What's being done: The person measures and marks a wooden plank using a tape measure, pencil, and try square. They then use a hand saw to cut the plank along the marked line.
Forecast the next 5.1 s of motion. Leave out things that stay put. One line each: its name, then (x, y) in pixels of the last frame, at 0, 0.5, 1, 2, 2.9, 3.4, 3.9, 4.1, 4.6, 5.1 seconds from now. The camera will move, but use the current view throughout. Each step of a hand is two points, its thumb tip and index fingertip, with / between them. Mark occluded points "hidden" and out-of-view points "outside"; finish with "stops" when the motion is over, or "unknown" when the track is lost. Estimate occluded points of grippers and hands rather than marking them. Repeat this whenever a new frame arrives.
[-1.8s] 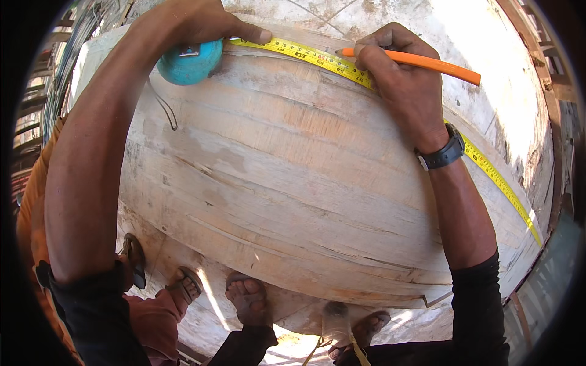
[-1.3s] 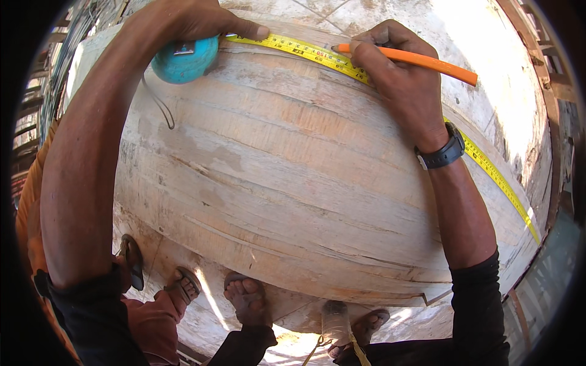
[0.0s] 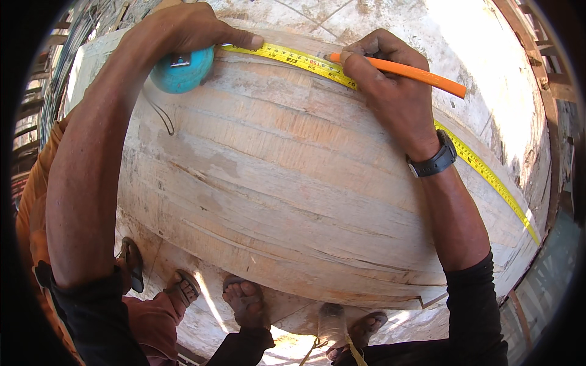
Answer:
blue tape measure with yellow tape: (182, 70) (183, 72) (186, 74) (241, 187) (357, 316) (381, 322) (403, 326) (412, 326) (408, 322) (407, 332)
orange carpenter pencil: (399, 70) (399, 67) (396, 72) (482, 222) (434, 304) (482, 315) (415, 328) (418, 322) (406, 322) (460, 292)
left hand: (251, 47)/(202, 53) (257, 47)/(207, 50) (259, 49)/(206, 54) (330, 172)/(274, 154) (405, 309)/(377, 287) (422, 314)/(396, 296) (412, 286)/(405, 281) (403, 305)/(390, 294) (393, 303)/(381, 291) (424, 350)/(420, 331)
right hand: (347, 56)/(352, 61) (349, 55)/(352, 61) (349, 54)/(353, 62) (482, 204)/(485, 205) (435, 289)/(440, 296) (467, 322)/(475, 310) (399, 326)/(416, 311) (409, 319)/(416, 309) (405, 317)/(417, 314) (459, 280)/(463, 272)

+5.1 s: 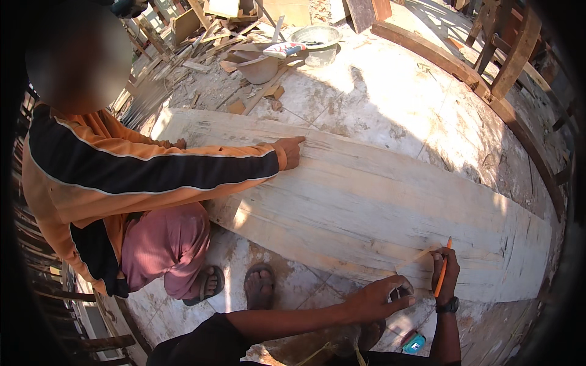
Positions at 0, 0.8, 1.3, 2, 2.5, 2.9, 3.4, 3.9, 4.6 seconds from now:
orange carpenter pencil: (443, 268) (362, 186) (367, 177) (357, 184) (349, 188) (352, 196) (348, 195) stops
left hand: (411, 301)/(406, 293) (340, 311)/(336, 303) (306, 335)/(286, 305) outside outside outside outside outside outside
right hand: (435, 255)/(439, 251) (350, 187)/(350, 172) (353, 172)/(358, 163) (339, 182)/(345, 166) (343, 188)/(348, 177) (345, 195)/(352, 186) (341, 194)/(348, 184) stops

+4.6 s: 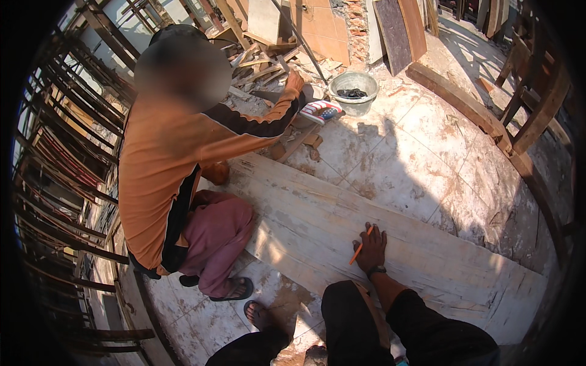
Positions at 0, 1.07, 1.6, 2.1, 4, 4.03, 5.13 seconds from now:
orange carpenter pencil: (361, 245) (372, 243) (373, 248) (371, 246) (298, 296) (298, 295) (297, 308)
metal try square: (284, 65) hidden hidden hidden (313, 254) stops
left hand: outside (299, 288)/(292, 267) (310, 278)/(303, 252) (309, 263)/(300, 240) (280, 272)/(293, 282) (280, 272)/(293, 282) (277, 270)/(282, 272)
right hand: (357, 244)/(363, 236) (363, 247)/(369, 239) (365, 244)/(373, 236) (364, 242)/(373, 235) (293, 292)/(296, 289) (293, 292)/(296, 289) (287, 302)/(294, 300)

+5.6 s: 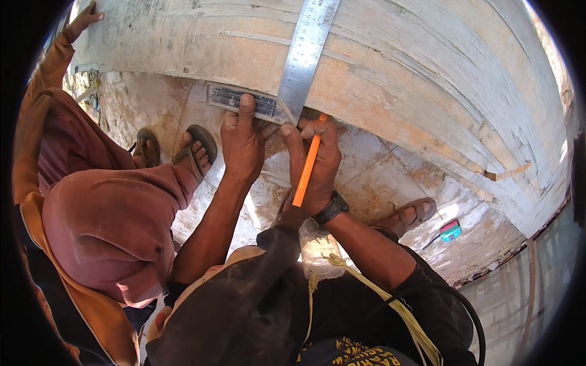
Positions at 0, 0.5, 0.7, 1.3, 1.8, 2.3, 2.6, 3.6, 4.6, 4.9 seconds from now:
orange carpenter pencil: (309, 160) (307, 160) (308, 160) (311, 159) (314, 161) (315, 162) (330, 170) (335, 94) (364, 90) (382, 72)
metal try square: (301, 59) (295, 59) (296, 62) (298, 64) (295, 61) (297, 62) (299, 61) outside stops
left hand: (244, 94)/(259, 95) (239, 92)/(253, 91) (242, 92)/(255, 92) (243, 92)/(256, 92) (254, 115)/(211, 104) (294, 141)/(238, 90) (299, 133)/(238, 88) (299, 100)/(281, 39) (290, 89)/outside (294, 84)/outside
right hand: (285, 132)/(303, 134) (282, 125)/(301, 129) (284, 126)/(301, 131) (285, 124)/(303, 129) (286, 123)/(303, 129) (285, 124)/(303, 128) (304, 144)/(318, 135) (318, 76)/(315, 62) (335, 66)/(340, 47) (353, 48)/(359, 31)

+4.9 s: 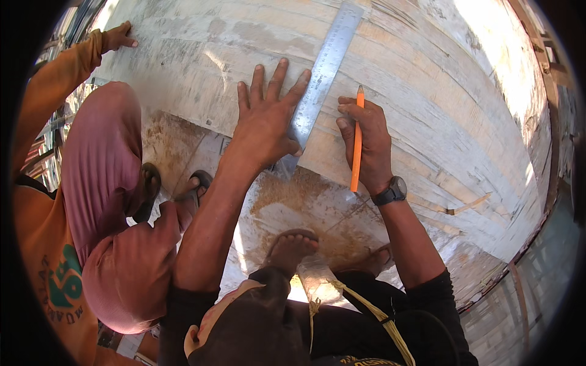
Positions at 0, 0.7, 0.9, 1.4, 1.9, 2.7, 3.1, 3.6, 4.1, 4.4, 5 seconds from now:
orange carpenter pencil: (357, 141) (361, 149) (361, 205) (491, 212) (535, 175) (396, 38) (392, 15) (394, 18) (362, 75) (337, 78) (332, 79)
metal try square: (319, 84) (325, 122) (356, 137) (458, 149) (532, 117) (343, 25) (309, 11) (336, 22) (353, 19) stops
left hand: (291, 148)/(306, 75) (272, 187)/(273, 178) (299, 212)/(305, 201) (290, 166)/(273, 136) (402, 120)/(386, 86) outside outside outside outside outside outside
right hand: (338, 123)/(343, 111) (333, 135)/(347, 117) (338, 212)/(345, 200) (450, 202)/(472, 181) (516, 137)/(530, 114) outside (386, 3)/outside (387, 8)/(395, 1) (341, 64)/(361, 54) (319, 68)/(337, 61) (318, 67)/(331, 67)

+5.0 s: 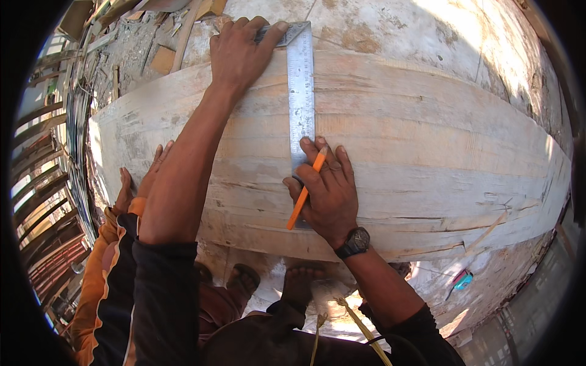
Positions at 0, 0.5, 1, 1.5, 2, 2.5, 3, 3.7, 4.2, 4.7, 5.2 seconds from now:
left hand: (284, 29)/(261, 24) (284, 29)/(260, 24) (272, 30)/(263, 26) (275, 31)/(265, 28) (267, 32)/(258, 28) (273, 32)/(264, 29) (262, 32)/(259, 27) (293, 68)/(254, 24) stops

